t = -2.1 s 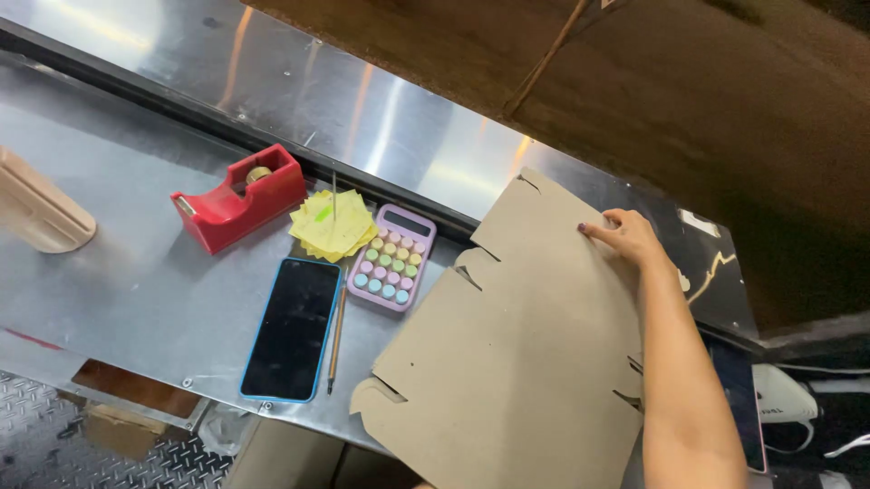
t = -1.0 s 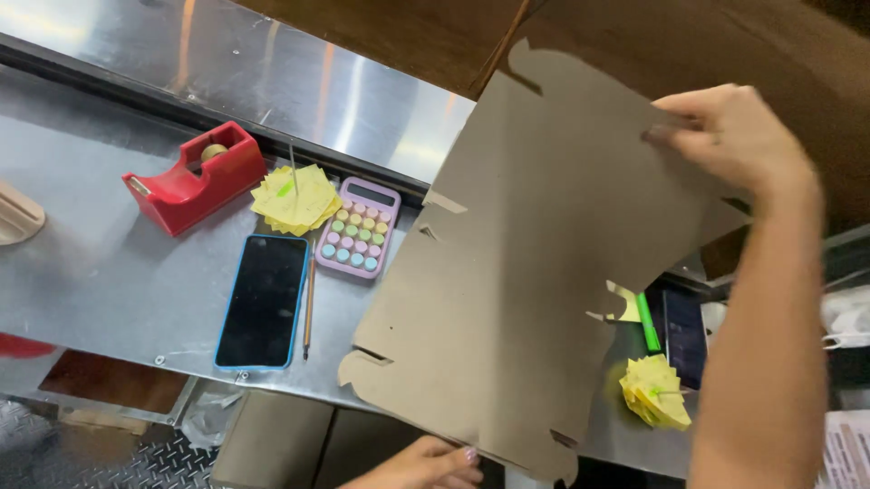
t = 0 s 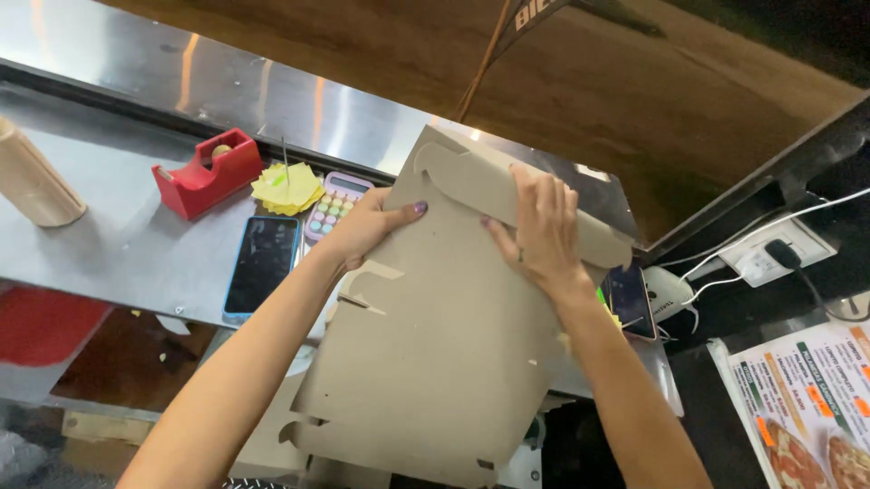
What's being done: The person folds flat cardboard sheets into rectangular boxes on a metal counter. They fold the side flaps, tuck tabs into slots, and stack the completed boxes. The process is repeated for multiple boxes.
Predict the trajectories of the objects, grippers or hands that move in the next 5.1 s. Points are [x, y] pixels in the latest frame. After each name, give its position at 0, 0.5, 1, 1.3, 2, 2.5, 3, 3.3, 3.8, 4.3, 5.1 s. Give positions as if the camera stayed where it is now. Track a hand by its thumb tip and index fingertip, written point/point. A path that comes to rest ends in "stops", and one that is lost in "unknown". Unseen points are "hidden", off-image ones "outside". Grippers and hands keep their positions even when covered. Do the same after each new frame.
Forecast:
brown cardboard box blank: [442, 312] [418, 294] [406, 224] [357, 250] [450, 269] [451, 249] [453, 250] [455, 245] [455, 287] [445, 258] [472, 244]
left hand: [432, 207]/[426, 210] [403, 208]/[392, 234] [301, 43]/[320, 62] [249, 43]/[254, 60] [413, 410]/[434, 342] [422, 347]/[404, 337] [394, 297]/[394, 266] [331, 266]/[368, 243] [360, 315]/[382, 300] [386, 268]/[354, 260] [346, 214]/[355, 225]
right hand: [510, 220]/[509, 167] [529, 177]/[524, 211] [511, 239]/[532, 180] [556, 226]/[563, 175] [515, 327]/[523, 310] [443, 342]/[444, 345] [472, 328]/[478, 299] [511, 366]/[505, 367] [551, 383]/[535, 347] [495, 296]/[529, 278] [538, 349]/[565, 367]

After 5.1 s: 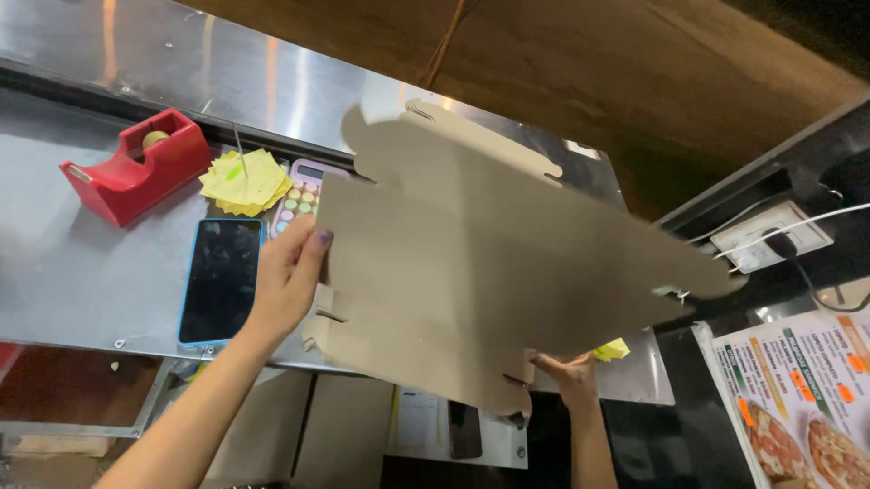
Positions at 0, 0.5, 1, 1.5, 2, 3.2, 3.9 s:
brown cardboard box blank: [469, 251] [448, 242] [438, 270] [432, 272] [462, 225] [427, 277] [318, 130]
left hand: [325, 231]/[337, 242] [377, 266]/[373, 269] [362, 298]/[334, 270] [337, 288]/[327, 284] [365, 218]/[389, 213] [434, 185]/[433, 121] [479, 170]/[500, 95]
right hand: [537, 354]/[564, 371] [538, 303]/[531, 316] [478, 319]/[527, 293] [409, 326]/[442, 285] [518, 288]/[524, 254] [500, 153]/[504, 172] [591, 181]/[575, 146]

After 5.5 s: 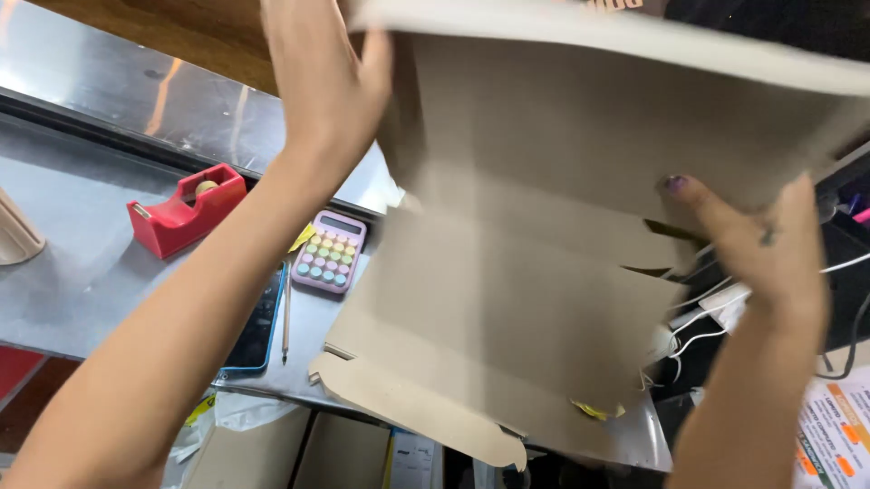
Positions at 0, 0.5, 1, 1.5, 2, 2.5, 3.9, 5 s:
brown cardboard box blank: [537, 217] [543, 311] [543, 303] [542, 306] [502, 294] [476, 290] [476, 314] [404, 257]
right hand: [677, 180]/[727, 133] [519, 210]/[473, 166] [428, 261]/[440, 211] [427, 253]/[432, 222] [569, 248]/[590, 171] [552, 269]/[550, 224] [486, 294]/[478, 229] [597, 288]/[615, 251]

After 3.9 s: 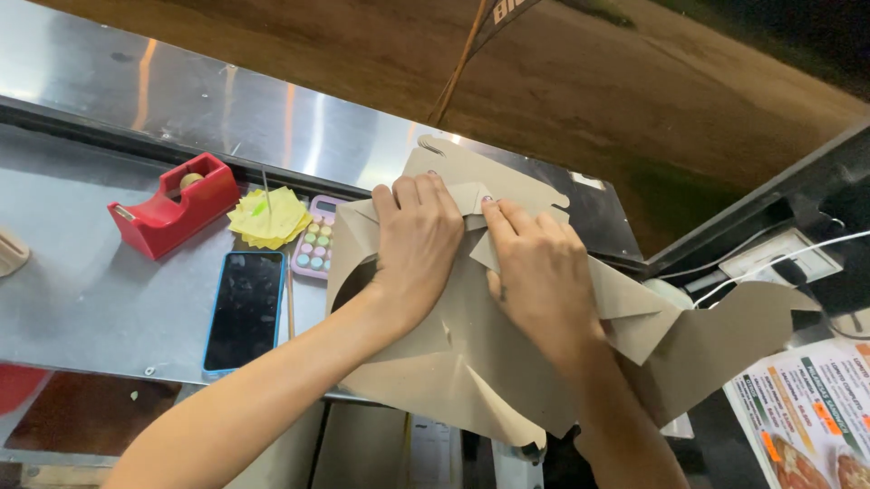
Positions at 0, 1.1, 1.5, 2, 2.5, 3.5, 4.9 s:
brown cardboard box blank: [489, 299] [409, 244] [401, 255] [406, 256] [390, 242] [566, 306] [490, 312]
left hand: [430, 194]/[423, 182] [497, 185]/[503, 172] [481, 200]/[485, 195] [473, 206]/[495, 184] [447, 188]/[467, 144] [434, 240]/[452, 202] [368, 230]/[390, 211]
right hand: [498, 276]/[487, 207] [622, 268]/[639, 224] [626, 300]/[582, 261] [625, 294]/[582, 278] [643, 302]/[628, 222] [502, 248]/[508, 189] [520, 290]/[581, 214]

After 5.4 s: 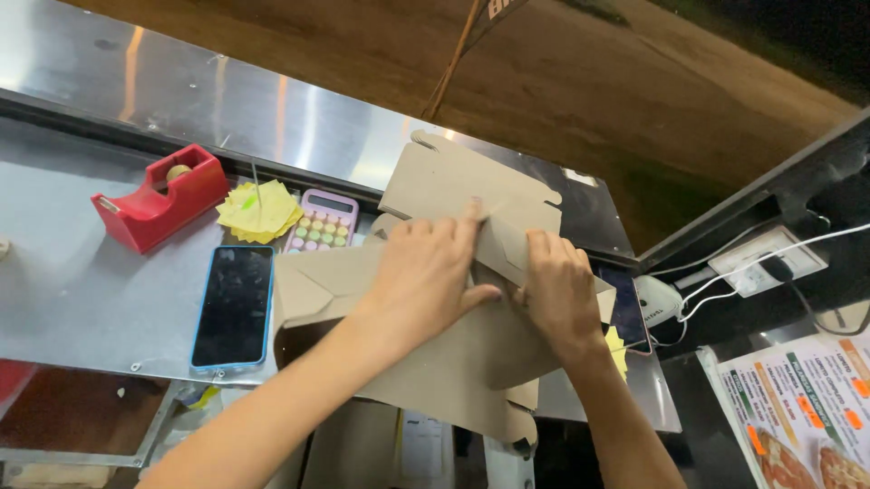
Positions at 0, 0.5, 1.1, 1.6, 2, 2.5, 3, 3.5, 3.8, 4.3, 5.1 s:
brown cardboard box blank: [455, 306] [449, 317] [451, 317] [475, 314] [452, 292] [434, 311] [440, 320] [437, 314] [436, 304] [437, 223] [316, 107]
brown cardboard box blank: [469, 190] [469, 190] [469, 190] [469, 190] [469, 190] [469, 190] [469, 190] [469, 190] [469, 190] [469, 190] [450, 274]
left hand: [489, 296]/[468, 211] [475, 309]/[492, 268] [479, 296]/[488, 259] [470, 428]/[470, 409] [365, 263]/[372, 228] [331, 263]/[355, 237] [381, 322]/[355, 320] [380, 314]/[356, 313] [367, 321]/[339, 305] [352, 227]/[340, 218] [338, 147]/[329, 157]
right hand: [518, 289]/[528, 238] [532, 284]/[519, 235] [512, 275]/[516, 241] [583, 256]/[564, 205] [491, 288]/[489, 281] [516, 318]/[513, 270] [503, 333]/[498, 324] [504, 322]/[494, 327] [496, 322]/[505, 320] [522, 275]/[538, 245] [529, 366]/[555, 352]

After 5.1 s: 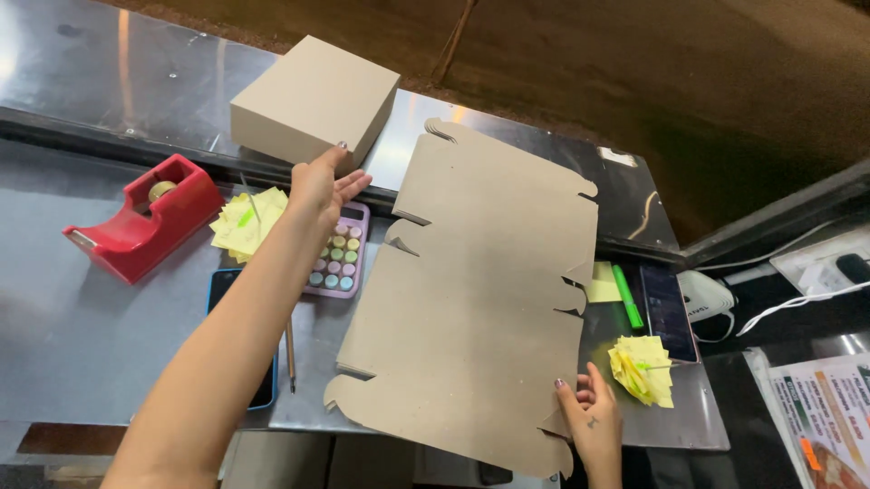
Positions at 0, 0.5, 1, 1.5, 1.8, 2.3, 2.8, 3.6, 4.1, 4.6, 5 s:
brown cardboard box blank: [476, 292] [483, 302] [486, 305] [492, 311] [490, 291] [490, 288] [513, 382] [498, 339] [500, 326] [501, 340] [565, 309]
left hand: [343, 147]/[335, 157] [382, 364]/[354, 321] [413, 344]/[369, 307] [389, 327]/[372, 280] [466, 396]/[448, 391] [440, 342]/[438, 295] [386, 307]/[435, 282] [395, 381]/[388, 357] [395, 325]/[370, 326] [357, 305]/[370, 306] [383, 287]/[398, 272]
right hand: [562, 384]/[589, 365] [569, 358]/[574, 351] [578, 341]/[606, 323] [503, 421]/[484, 373] [479, 389]/[491, 386] [514, 355]/[524, 312] [570, 452]/[558, 459] [579, 381]/[581, 363] [448, 324]/[490, 288] [564, 366]/[615, 317] [631, 336]/[632, 321]

